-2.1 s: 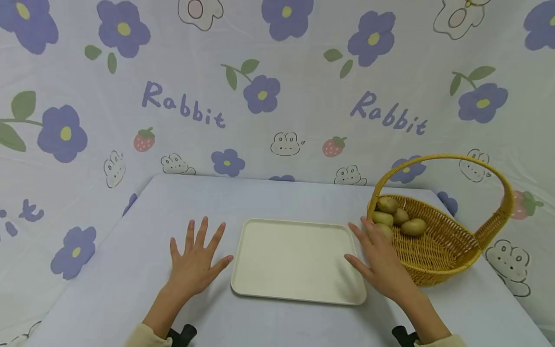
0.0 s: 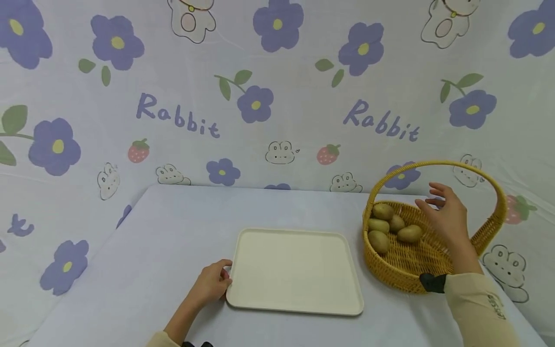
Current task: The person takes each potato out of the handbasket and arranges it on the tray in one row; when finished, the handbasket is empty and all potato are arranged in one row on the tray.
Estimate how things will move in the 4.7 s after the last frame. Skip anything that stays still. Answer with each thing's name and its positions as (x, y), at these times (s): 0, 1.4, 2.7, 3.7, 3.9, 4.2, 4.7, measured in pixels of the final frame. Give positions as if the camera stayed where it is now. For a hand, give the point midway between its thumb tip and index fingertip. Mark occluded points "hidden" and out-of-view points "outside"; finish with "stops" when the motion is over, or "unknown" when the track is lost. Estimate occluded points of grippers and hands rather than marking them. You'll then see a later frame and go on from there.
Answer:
speckled brown potato: (382, 211) (380, 211) (383, 213) (253, 239) (248, 239) stops
right hand: (415, 189) (372, 206) (377, 205) (255, 233) (250, 233) (248, 229) (282, 215)

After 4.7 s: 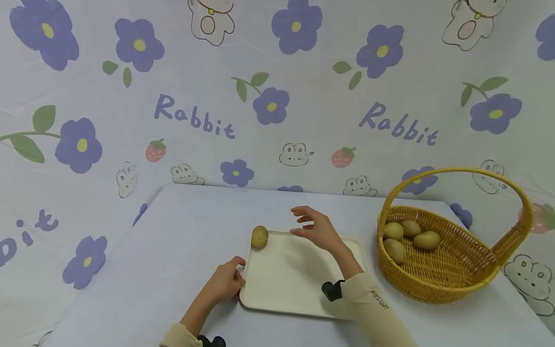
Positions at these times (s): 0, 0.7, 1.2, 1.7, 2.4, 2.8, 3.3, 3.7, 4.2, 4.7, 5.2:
oblong tan potato: (426, 240) (426, 240) (426, 240) (426, 240) (426, 239) (425, 238) (434, 214) (399, 220) (317, 232) (281, 241) (278, 238)
right hand: (296, 217) (410, 203) (429, 199) (427, 204) (412, 228) (411, 231) (419, 211) (388, 215) (315, 228) (281, 234) (279, 231)

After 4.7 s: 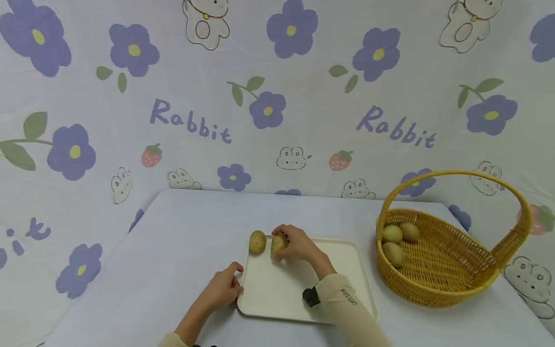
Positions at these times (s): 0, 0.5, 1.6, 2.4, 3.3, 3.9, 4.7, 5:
small round brown potato: (409, 232) (409, 232) (409, 232) (409, 232) (409, 232) (409, 232) (415, 233) (423, 214)
right hand: (279, 238) (276, 235) (310, 229) (392, 213) (413, 212) (399, 221) (403, 225) (410, 209)

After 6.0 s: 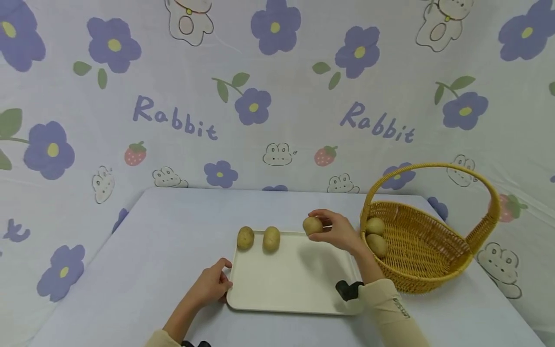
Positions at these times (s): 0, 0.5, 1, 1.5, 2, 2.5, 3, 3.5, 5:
small round brown potato: (312, 226) (292, 239) stops
yellow-green potato: (375, 226) (375, 226) (375, 226) (375, 226) (375, 226) (375, 226) (375, 226) (375, 226) (391, 216)
right hand: (312, 222) (293, 233) (294, 229) (328, 219) (382, 210) (396, 202) (393, 200) (375, 211) (382, 211)

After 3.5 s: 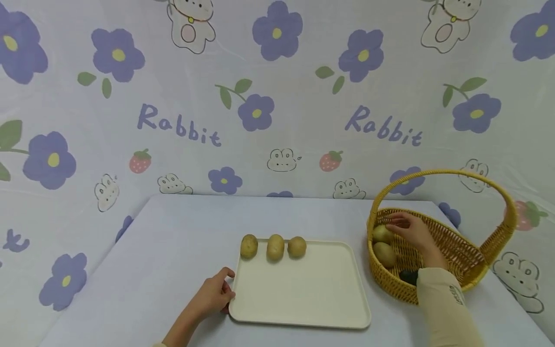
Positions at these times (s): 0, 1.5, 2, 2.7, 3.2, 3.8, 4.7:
yellow-green potato: (382, 233) (399, 223) (341, 232) (318, 248) stops
right hand: (382, 216) (389, 218) (336, 230) (317, 243) (317, 237) (335, 226) (405, 207)

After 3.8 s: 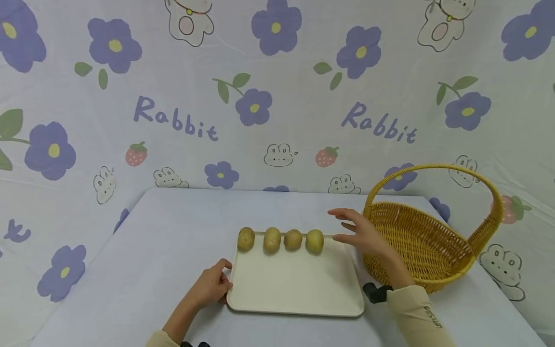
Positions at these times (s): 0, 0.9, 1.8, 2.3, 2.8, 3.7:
plump tan potato: (378, 247) (378, 247) (378, 247) (376, 245) (380, 238) (345, 231)
right hand: (331, 220) (398, 203) (382, 205) (369, 238) (371, 232) (342, 226)

